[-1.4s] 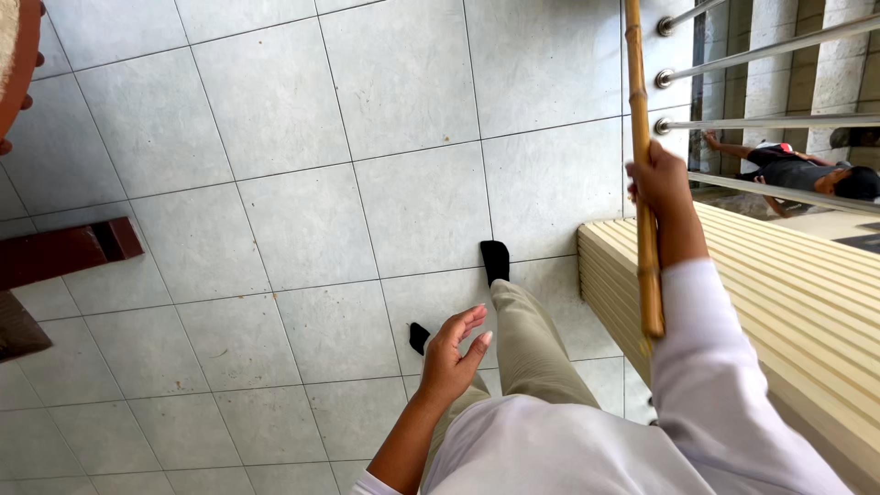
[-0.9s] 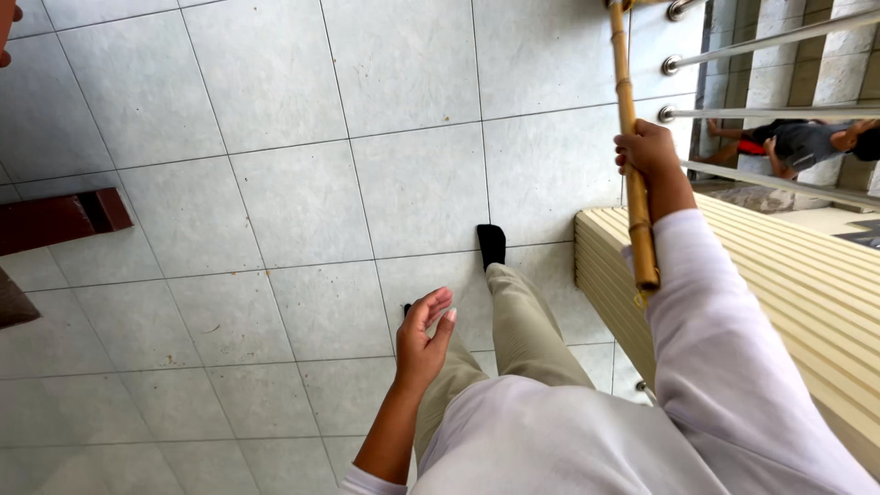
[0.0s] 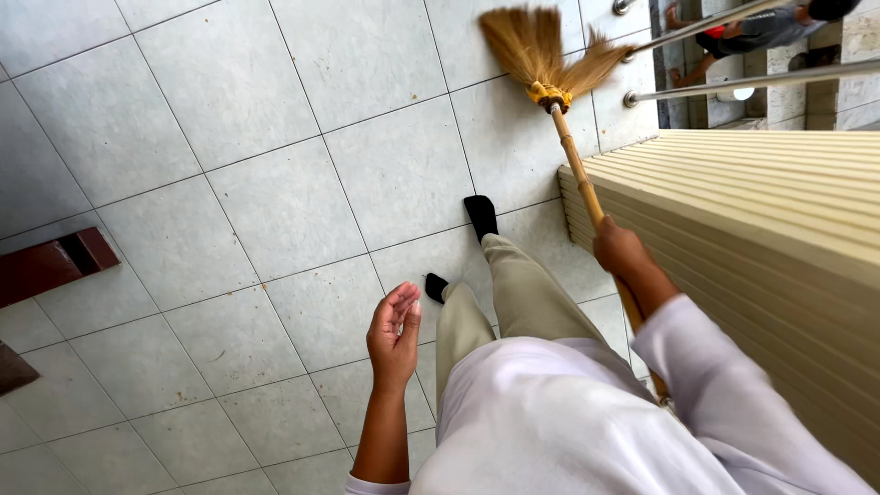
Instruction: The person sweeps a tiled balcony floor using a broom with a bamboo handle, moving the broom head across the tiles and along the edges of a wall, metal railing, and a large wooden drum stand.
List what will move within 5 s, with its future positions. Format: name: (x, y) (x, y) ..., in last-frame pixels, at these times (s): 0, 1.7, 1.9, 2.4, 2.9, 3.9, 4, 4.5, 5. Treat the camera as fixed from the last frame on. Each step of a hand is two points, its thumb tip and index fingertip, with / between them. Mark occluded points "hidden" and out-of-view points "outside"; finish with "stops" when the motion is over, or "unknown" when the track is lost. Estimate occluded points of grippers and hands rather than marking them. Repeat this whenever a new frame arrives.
straw broom with bamboo handle: (576, 165) (397, 272) (317, 351) (467, 115) (388, 153) (276, 196) (255, 205) outside outside
left hand: (416, 306)/(409, 285) (461, 463)/(433, 414) (452, 488)/(425, 480) (456, 311)/(439, 316) (457, 263)/(442, 280) (212, 395)/(243, 374) (176, 480)/(220, 441) (354, 18)/(341, 25) (218, 8)/(232, 31)
right hand: (602, 233)/(611, 218) (415, 306)/(421, 304) (355, 337)/(357, 338) (478, 152)/(475, 157) (405, 204)/(411, 205) (296, 244)/(308, 245) (269, 265)/(286, 267) outside (309, 48)/(319, 57)

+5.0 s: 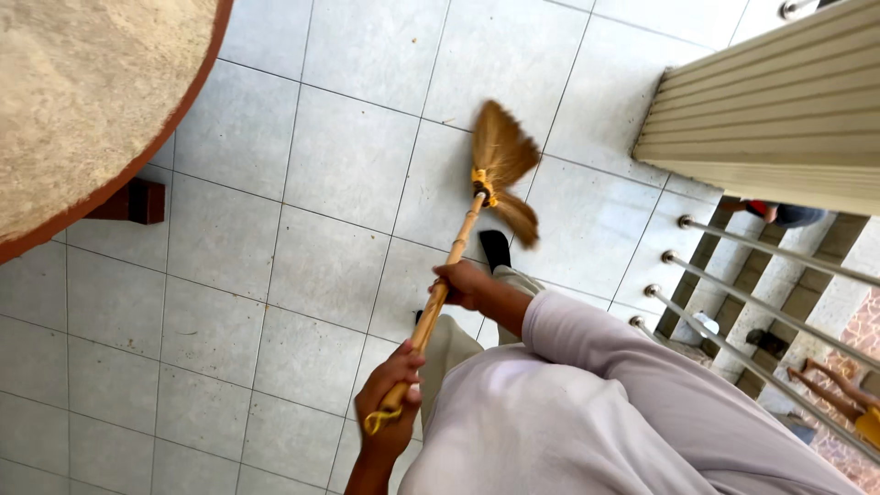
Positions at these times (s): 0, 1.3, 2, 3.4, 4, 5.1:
straw broom with bamboo handle: (461, 242) outside hidden hidden hidden outside
left hand: (420, 381)/(416, 376) outside unknown
right hand: (434, 267)/(436, 272) (720, 15)/(729, 20) outside outside outside outside

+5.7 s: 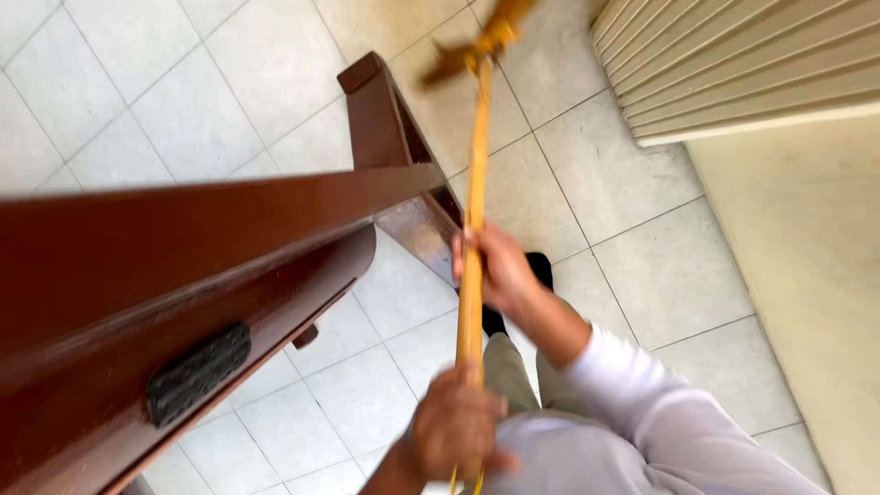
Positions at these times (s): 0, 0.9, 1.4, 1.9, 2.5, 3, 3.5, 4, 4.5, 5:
straw broom with bamboo handle: (478, 158) (544, 287) (499, 338) (548, 431) (596, 411) outside (596, 328) (661, 323) (668, 301) (681, 422)
left hand: (514, 455)/(481, 437) (520, 483)/(504, 457) outside outside outside outside outside outside outside/(674, 493) outside
right hand: (471, 231)/(465, 229) (532, 294)/(524, 301) (484, 325)/(478, 325) (524, 399)/(520, 398) (536, 361)/(532, 353) (578, 472)/(578, 470) (513, 291)/(515, 284) (592, 314)/(592, 317) (595, 267)/(593, 272) (608, 378)/(606, 377)

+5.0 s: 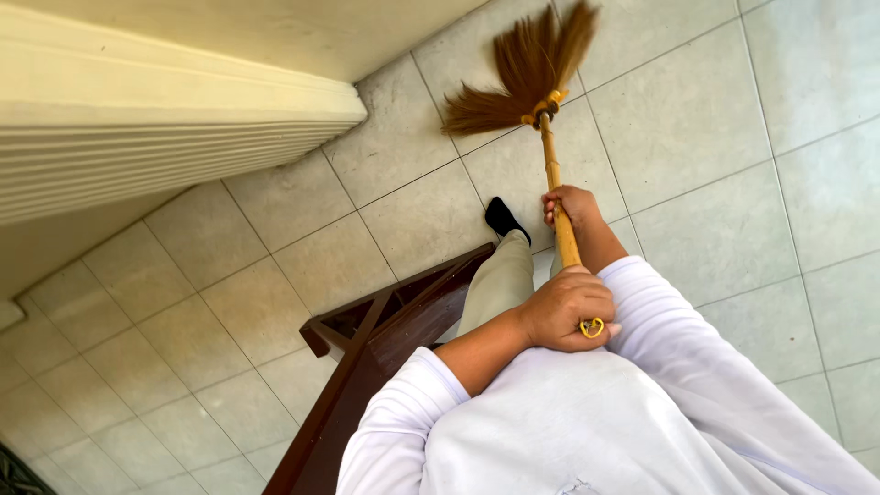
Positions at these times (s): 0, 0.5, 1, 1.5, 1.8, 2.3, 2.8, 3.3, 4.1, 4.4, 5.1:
straw broom with bamboo handle: (551, 165) (542, 169) (662, 327) (680, 297) (661, 290) (483, 224) (470, 170) (698, 116) (835, 162) (781, 275) (755, 174)
left hand: (619, 327)/(596, 323) (592, 399)/(564, 390) (680, 477)/(660, 462) outside (670, 433)/(650, 414) outside/(469, 479) (599, 265)/(565, 266) (763, 323)/(738, 302) (842, 399)/(833, 366) (814, 425)/(801, 400) (851, 455)/(819, 426)
right hand: (550, 191)/(548, 194) (486, 194)/(489, 191) (603, 306)/(605, 308) (573, 275)/(576, 266) (597, 263)/(600, 267) (443, 253)/(447, 250) (450, 194)/(453, 200) (649, 156)/(643, 146) (699, 160)/(696, 159) (679, 261)/(681, 265) (607, 179)/(609, 173)

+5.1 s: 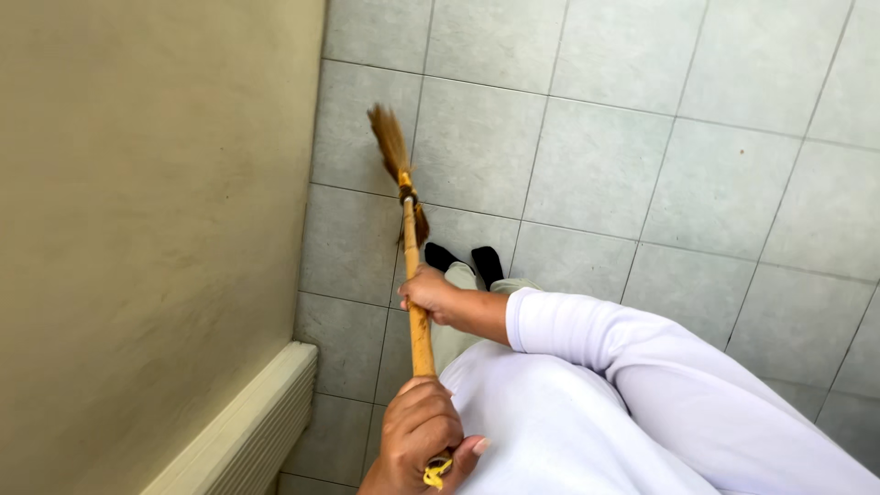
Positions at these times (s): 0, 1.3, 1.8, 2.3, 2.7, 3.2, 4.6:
straw broom with bamboo handle: (411, 250) (405, 11) (554, 83) (562, 165) (614, 215) (795, 299) (361, 226)
left hand: (497, 440)/(454, 449) (541, 48)/(517, 58) (640, 231)/(628, 221) (554, 449)/(532, 419) (686, 387)/(666, 372) outside (501, 220)/(472, 232)
right hand: (399, 289)/(402, 279) (433, 57)/(434, 56) (564, 134)/(561, 127) (521, 214)/(523, 206) (583, 243)/(581, 242) (675, 298)/(682, 296) (384, 247)/(392, 256)

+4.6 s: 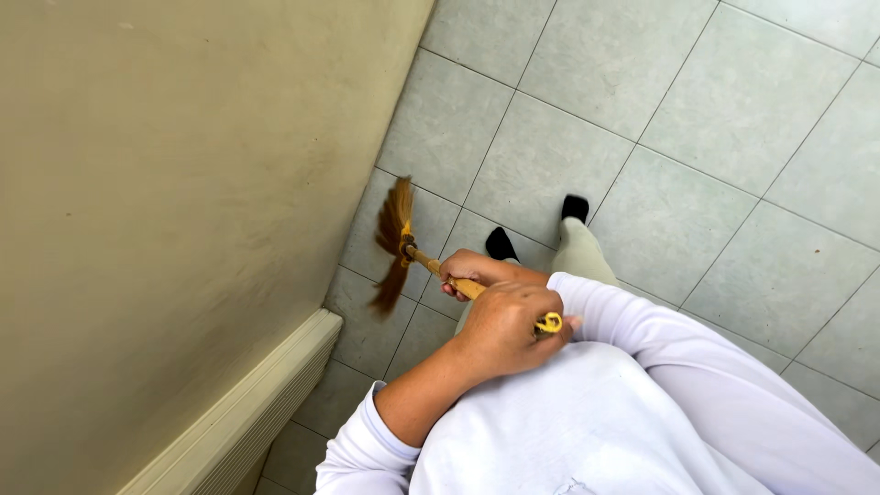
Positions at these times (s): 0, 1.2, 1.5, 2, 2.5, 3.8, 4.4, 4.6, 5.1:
straw broom with bamboo handle: (433, 267) outside outside outside outside outside outside outside outside
left hand: (577, 328)/(547, 330) outside outside outside outside outside outside outside outside
right hand: (440, 275)/(445, 284) outside outside outside outside outside outside outside outside

